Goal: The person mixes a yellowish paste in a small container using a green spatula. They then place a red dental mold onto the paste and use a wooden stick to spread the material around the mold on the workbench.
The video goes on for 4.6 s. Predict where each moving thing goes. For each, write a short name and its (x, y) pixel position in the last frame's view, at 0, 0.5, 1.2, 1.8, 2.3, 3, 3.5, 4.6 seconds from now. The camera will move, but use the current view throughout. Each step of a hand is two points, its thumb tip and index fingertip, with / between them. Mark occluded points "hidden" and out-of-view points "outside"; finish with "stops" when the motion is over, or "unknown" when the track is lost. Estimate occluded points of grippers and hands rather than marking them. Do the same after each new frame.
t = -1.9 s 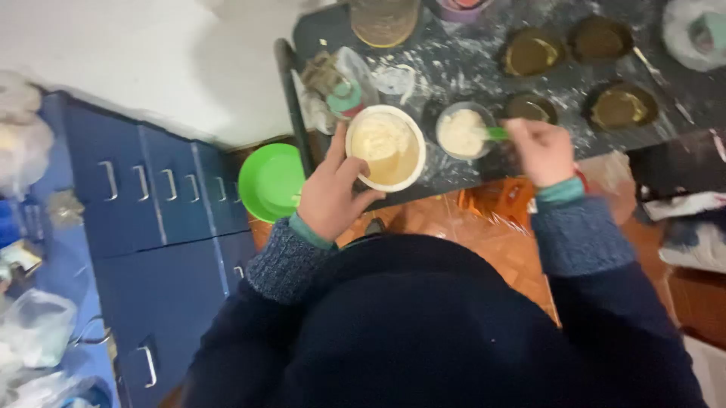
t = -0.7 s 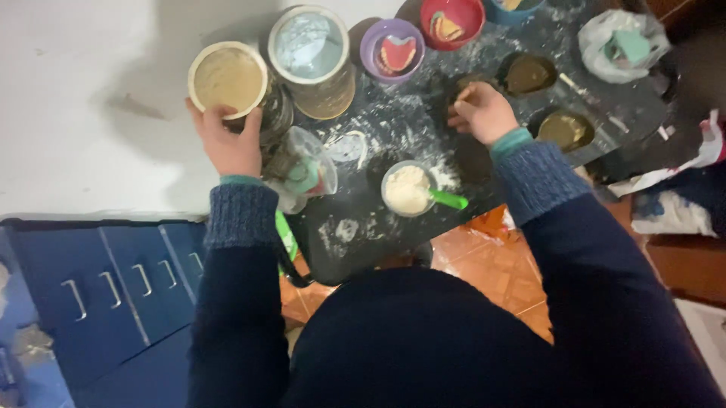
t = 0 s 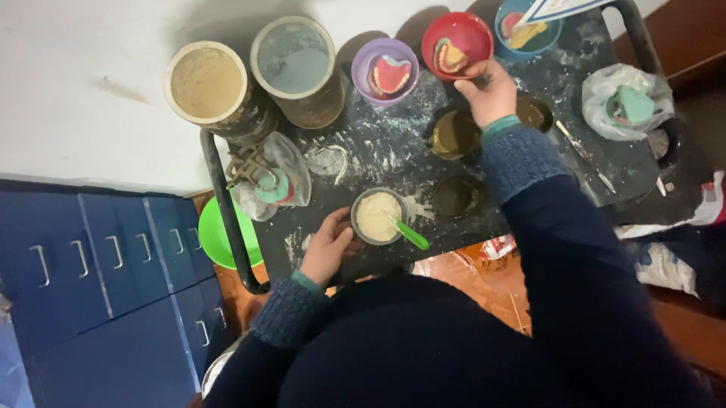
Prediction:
red bowl containing a dental mold: (457, 46) (442, 168) (412, 214) (412, 212) (414, 212) (467, 92) (457, 74) hidden
left hand: (349, 231)/(348, 213) (346, 207)/(352, 194) (342, 237)/(345, 213) (345, 244)/(348, 221) (346, 245)/(347, 220) (338, 246)/(336, 223) (331, 260)/(329, 240) (378, 257)/(366, 188)
right hand: (457, 84)/(469, 73) (459, 202)/(474, 186) (438, 242)/(451, 228) (438, 238)/(453, 225) (440, 238)/(453, 224) (475, 125)/(490, 116) (465, 96)/(478, 80) (396, 249)/(396, 234)

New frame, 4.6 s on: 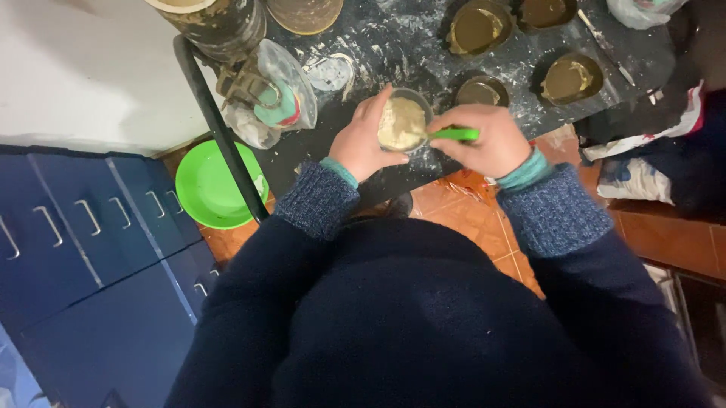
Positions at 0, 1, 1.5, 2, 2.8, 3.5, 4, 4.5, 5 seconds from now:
green spatula: (450, 134) (435, 113) (437, 112) (427, 124) (420, 136) stops
red bowl containing a dental mold: hidden hidden hidden hidden outside outside (468, 67) (457, 77) (454, 77)
left hand: (403, 164)/(386, 85) (403, 156)/(387, 90) (403, 152)/(390, 95) (401, 155)/(388, 87) (390, 160)/(345, 113) (391, 155)/(377, 116) (378, 179)/(378, 136) stops
right hand: (433, 143)/(432, 127) (422, 123)/(418, 113) (422, 121)/(419, 114) (418, 127)/(412, 117) outside (509, 4)/outside (469, 118)/(491, 100) (467, 124)/(486, 105) (465, 123)/(484, 104)

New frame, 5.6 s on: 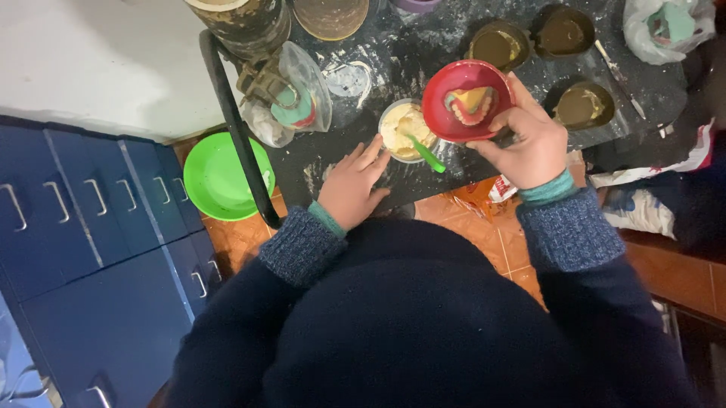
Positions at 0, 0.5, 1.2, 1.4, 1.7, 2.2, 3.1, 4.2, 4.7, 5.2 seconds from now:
green spatula: (425, 153) (425, 153) (425, 153) (425, 160) (450, 135) (431, 149) (446, 142) (428, 146) (444, 156) (426, 158)
red bowl containing a dental mold: (466, 101) outside outside outside hidden hidden hidden hidden hidden outside
left hand: (383, 195)/(387, 151) (387, 189)/(385, 152) (384, 177)/(377, 134) (403, 173)/(380, 93) (408, 175)/(398, 99) (408, 174)/(395, 103) (410, 172)/(396, 106) (409, 170)/(398, 108) (406, 171)/(403, 103) (381, 204)/(363, 140)
right hand: (476, 144)/(495, 130) (513, 27)/(533, 19) (483, 72)/(494, 36) (429, 180)/(418, 135) (441, 141)/(434, 127) (417, 157)/(414, 149) (429, 147)/(427, 141) (411, 155)/(411, 147) (444, 159)/(428, 135) outside

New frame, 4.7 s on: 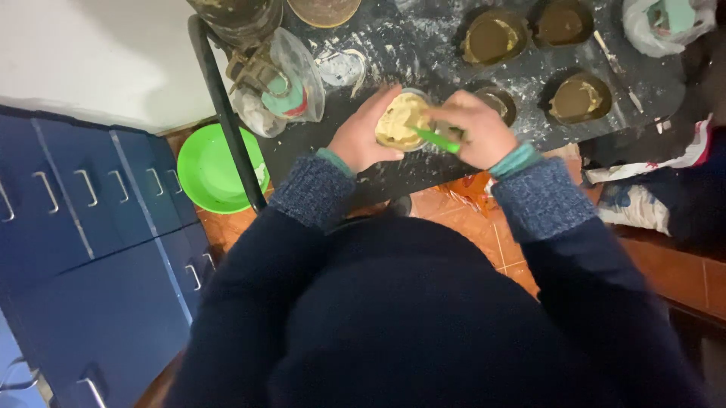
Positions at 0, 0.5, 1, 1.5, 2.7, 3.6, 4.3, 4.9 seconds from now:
green spatula: (436, 139) (417, 142) stops
red bowl containing a dental mold: hidden outside outside (450, 86) (439, 90) (472, 48) outside hidden
left hand: (397, 156)/(393, 85) (372, 190)/(352, 124) (370, 181)/(354, 122) (372, 187)/(365, 125) (371, 185)/(362, 128) (372, 181)/(361, 122) (360, 183)/(345, 144) (400, 161)/(378, 84)
right hand: (435, 143)/(419, 118) outside (499, 29)/(522, 21) (458, 133)/(481, 116) (451, 132)/(473, 118) (487, 90)/(503, 80) outside (408, 147)/(401, 128)

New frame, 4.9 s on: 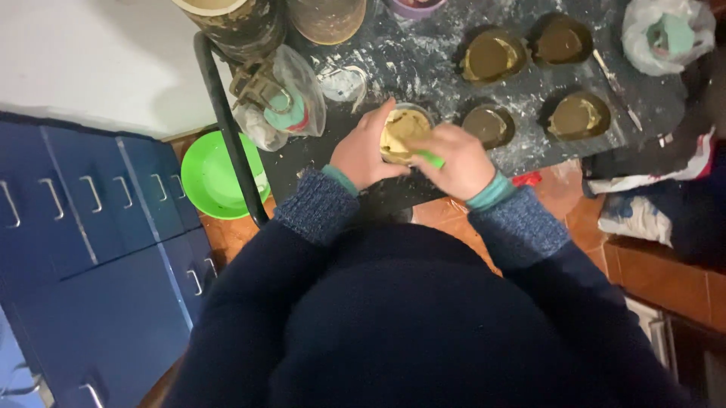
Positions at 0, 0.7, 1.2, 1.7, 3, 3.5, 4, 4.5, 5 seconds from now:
clear plastic mixing cup: (406, 133) (401, 129) (402, 130) (401, 129) (416, 154) (416, 130) (412, 109) stops
green spatula: (428, 156) (422, 139) (426, 131) (423, 129) (394, 133) (429, 107) (442, 114) (430, 124) (428, 129)
left hand: (408, 173)/(387, 98) (399, 171)/(390, 98) (401, 170)/(392, 101) (402, 167)/(392, 99) (384, 112)/(417, 114) (387, 115)/(413, 91) (382, 91)/(400, 71) (369, 89)/(397, 68) (376, 88)/(402, 70)
right hand: (416, 160)/(409, 141) (404, 149)/(398, 138) (408, 139)/(406, 132) (404, 136)/(406, 132) (420, 130)/(401, 115) (468, 108)/(450, 94) (445, 122)/(473, 123) (433, 137)/(453, 132) (438, 118)/(449, 116)

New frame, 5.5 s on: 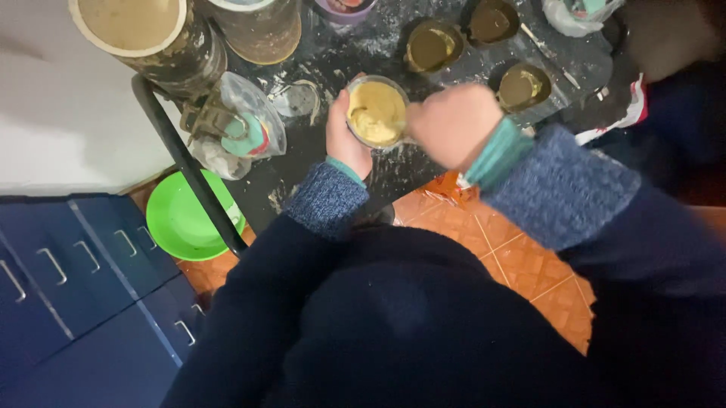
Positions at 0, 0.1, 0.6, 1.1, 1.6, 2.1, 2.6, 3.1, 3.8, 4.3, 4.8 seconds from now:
clear plastic mixing cup: (377, 111) (384, 107) (382, 113) (392, 118) (382, 111) (386, 117) (394, 123) (385, 115) (408, 137) (423, 127) (399, 119)
green spatula: (402, 128) (403, 128) (408, 128) (402, 99) (395, 124) (412, 110) (400, 105) (400, 136) (414, 113) (427, 93) (417, 112)
left hand: (342, 94)/(366, 77) (347, 93)/(372, 86) (350, 91)/(374, 77) (356, 94)/(385, 89) (349, 91)/(375, 81) (354, 93)/(383, 84) (360, 95)/(383, 89) (355, 93)/(382, 89) (367, 92)/(400, 97) (399, 100)/(419, 98) (368, 103)/(384, 82)
right hand: (420, 124)/(431, 122) (415, 113)/(426, 111) (425, 119)/(434, 117) (413, 97)/(429, 95) (412, 123)/(422, 122) (426, 114)/(447, 110) (410, 110)/(427, 101) (413, 133)/(428, 130) (420, 115)/(406, 104) (458, 83)/(434, 67) (415, 119)/(442, 117)

